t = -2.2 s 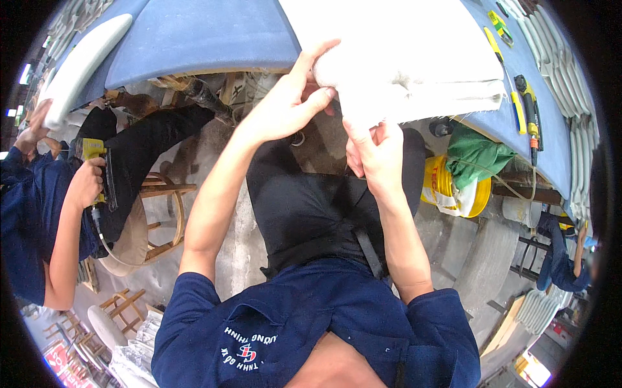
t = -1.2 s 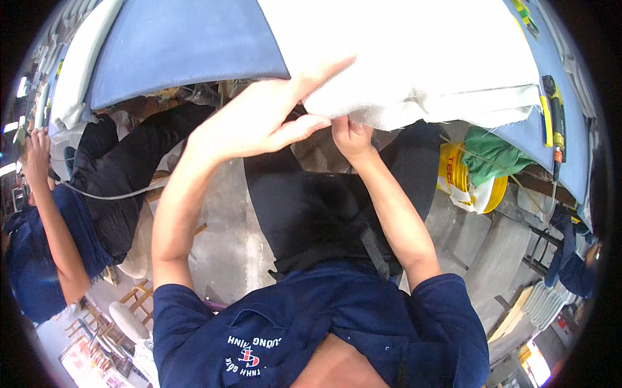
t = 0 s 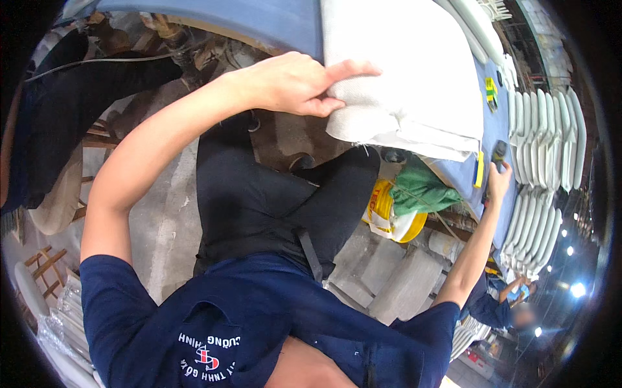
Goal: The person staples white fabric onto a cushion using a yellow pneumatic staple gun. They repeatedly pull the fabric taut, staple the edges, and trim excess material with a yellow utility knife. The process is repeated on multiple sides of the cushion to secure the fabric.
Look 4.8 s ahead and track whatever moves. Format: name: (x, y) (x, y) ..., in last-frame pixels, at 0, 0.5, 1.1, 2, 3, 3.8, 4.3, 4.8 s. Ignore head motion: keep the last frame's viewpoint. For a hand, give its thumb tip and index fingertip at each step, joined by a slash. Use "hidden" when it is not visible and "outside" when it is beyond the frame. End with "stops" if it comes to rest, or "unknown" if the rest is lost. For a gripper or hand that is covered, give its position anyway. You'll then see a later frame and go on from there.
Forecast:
yellow pneumatic staple gun: (498, 163) (326, 187) (301, 169) (331, 151) (496, 176) stops
yellow-handled screwdriver: (480, 163) (480, 163) (480, 163) (480, 163) (469, 173) (323, 167) (318, 169) (312, 169)
cushion covered in white fabric: (403, 73) (406, 86) (398, 93) (405, 83) (413, 67) (418, 89) (411, 90) (411, 90)
left hand: (335, 102)/(375, 66) (321, 101)/(358, 64) (306, 93)/(360, 62) (312, 93)/(355, 55) (304, 88)/(330, 52) (416, 65)/(429, 53) (416, 71)/(422, 49) (418, 70)/(423, 48)
right hand: (494, 165)/(506, 163) (309, 189)/(322, 173) (288, 162)/(301, 147) (317, 161)/(329, 149) (462, 190)/(467, 189) (320, 198)/(320, 189) (314, 195)/(311, 188) (311, 194)/(302, 189)

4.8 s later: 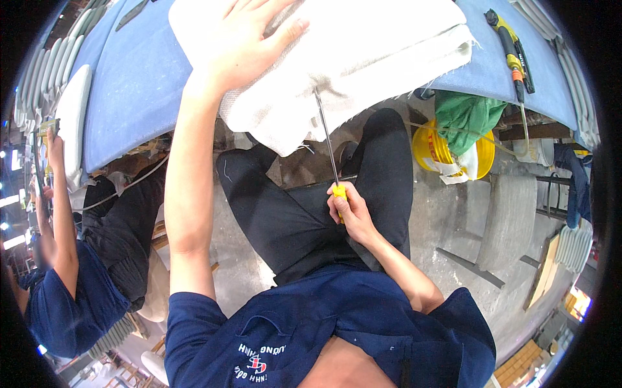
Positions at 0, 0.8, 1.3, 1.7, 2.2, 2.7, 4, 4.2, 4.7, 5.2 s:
yellow-handled screwdriver: (333, 167) (314, 153) (303, 146) (302, 152) (304, 156) hidden (309, 136) (292, 154) (362, 146) (462, 142)
cushion covered in white fabric: (326, 44) (328, 22) (326, 32) (329, 33) (329, 31) (329, 27) (328, 31) (331, 32) (329, 27) outside
left hand: (303, 24)/outside (305, 25)/outside (301, 24)/outside (309, 21)/outside (302, 24)/outside (306, 27)/outside (300, 25)/outside (302, 25)/outside (303, 24)/outside (292, 67)/(299, 41)
right hand: (335, 197)/(328, 194) (287, 109)/(285, 102) (297, 158)/(292, 163) (296, 165)/(288, 169) (300, 169)/(291, 176) (283, 118)/(284, 110) (299, 157)/(299, 149) (291, 165)/(282, 152) (314, 115)/(321, 110) (463, 141)/(452, 127)

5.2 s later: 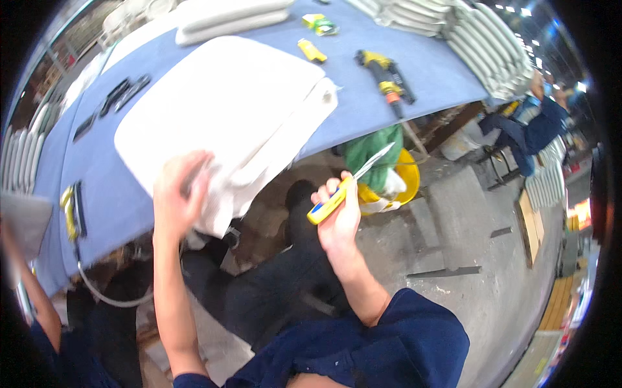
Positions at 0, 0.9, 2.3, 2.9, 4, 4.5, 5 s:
yellow-handled screwdriver: (348, 183) (325, 73) stops
cushion covered in white fabric: (224, 116) (242, 120) (215, 144) (216, 142) (212, 134) (217, 144) (222, 146)
left hand: (204, 177)/(205, 156) (188, 210)/(191, 208) (189, 208)/(164, 185) (210, 216)/(185, 188) (186, 217)/(199, 202) (188, 200)/(176, 160) (206, 224)/(192, 179)
right hand: (356, 181)/(343, 175) (298, 230)/(297, 222) (222, 222)/(216, 219) (220, 223)/(217, 232) (212, 219)/(211, 230) (220, 227)/(217, 237) (219, 229)/(213, 224)

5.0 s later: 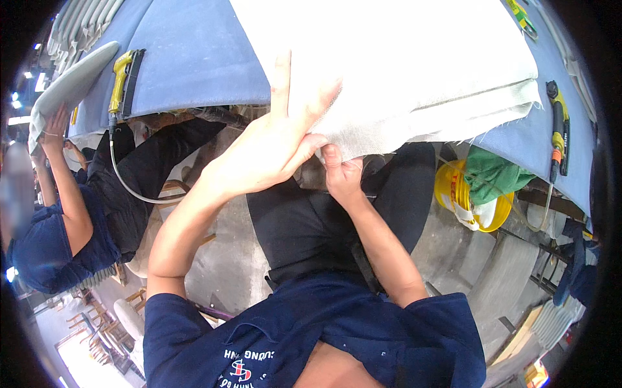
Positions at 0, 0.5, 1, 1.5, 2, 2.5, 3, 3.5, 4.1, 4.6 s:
yellow pneumatic staple gun: (559, 126) (556, 114) (569, 126) (502, 238) (347, 197) (341, 191) (577, 165) (559, 140) stops
cushion covered in white fabric: (389, 58) (381, 63) (393, 46) (395, 79) (395, 90) (394, 91) (395, 57) (396, 47) (389, 69) (386, 64)
left hand: (317, 139)/(332, 75) (313, 139)/(334, 71) (326, 131)/(350, 65) (313, 129)/(336, 77) (304, 134)/(320, 72) (290, 129)/(333, 75) (309, 125)/(333, 74) (288, 117)/(325, 56) (302, 113)/(337, 85) (324, 131)/(344, 136)
right hand: (323, 145)/(318, 134) (554, 121)/(563, 117) (570, 148)/(578, 136) (478, 226)/(470, 228) (320, 205)/(335, 176) (319, 196)/(326, 176) (565, 155)/(559, 149) (443, 155)/(434, 142) (332, 145)/(328, 163) (331, 141)/(322, 154)

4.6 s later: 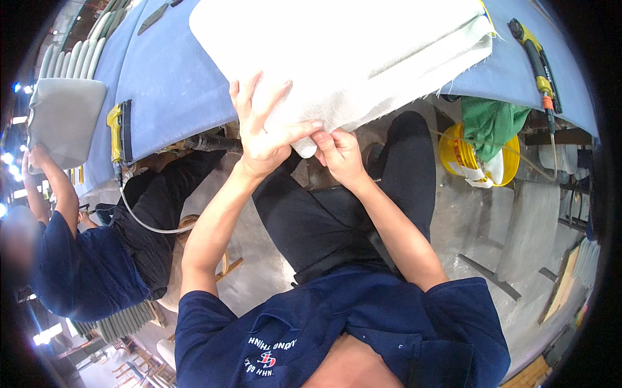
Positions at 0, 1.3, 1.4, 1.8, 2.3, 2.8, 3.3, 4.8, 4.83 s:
yellow pneumatic staple gun: (536, 64) (536, 64) (536, 64) (536, 64) (536, 64) (530, 48) (549, 125) (385, 203) (386, 203)
cushion covered in white fabric: (340, 48) (345, 58) (344, 58) (349, 62) (345, 48) (342, 29) (349, 72) (330, 76) (331, 75)
left hand: (303, 126)/(319, 124) (265, 86)/(244, 42) (277, 92)/(253, 46) (306, 127)/(286, 71) (303, 124)/(287, 66) (292, 119)/(270, 61) (304, 118)/(277, 59) (275, 128)/(284, 90) (278, 129)/(295, 98)
right hand: (314, 134)/(311, 149) (314, 142)/(325, 163) (314, 144)/(323, 162) (315, 146)/(318, 159) (318, 132)/(321, 155) (525, 62)/(539, 51) (531, 116)/(517, 92) (362, 211)/(367, 197) (361, 211)/(368, 197)

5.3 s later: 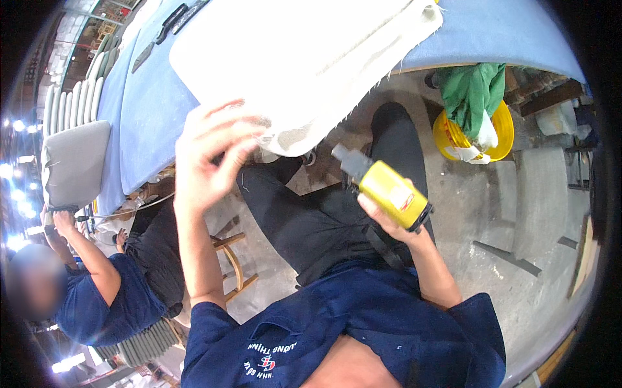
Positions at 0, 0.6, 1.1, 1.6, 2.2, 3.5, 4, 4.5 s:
yellow pneumatic staple gun: (387, 189) (388, 125) (381, 102) (357, 117) (347, 126) (354, 128) (340, 133) (341, 131)
cushion covered in white fabric: (296, 58) (301, 56) (310, 43) (306, 50) (308, 48) (298, 51) (307, 42) (301, 34)
left hand: (245, 135)/(256, 121) (270, 34)/(261, 13) (309, 87)/(319, 46) (289, 101)/(325, 50) (286, 94)/(330, 53) (295, 106)/(312, 62) (285, 106)/(311, 60) (291, 98)/(308, 52)
right hand: (358, 202)/(360, 188) (356, 149)/(357, 138) (352, 134)/(363, 112) (335, 144)/(340, 127) (325, 153)/(330, 129) (333, 157)/(337, 136) (318, 155)/(327, 138) (321, 157)/(330, 132)

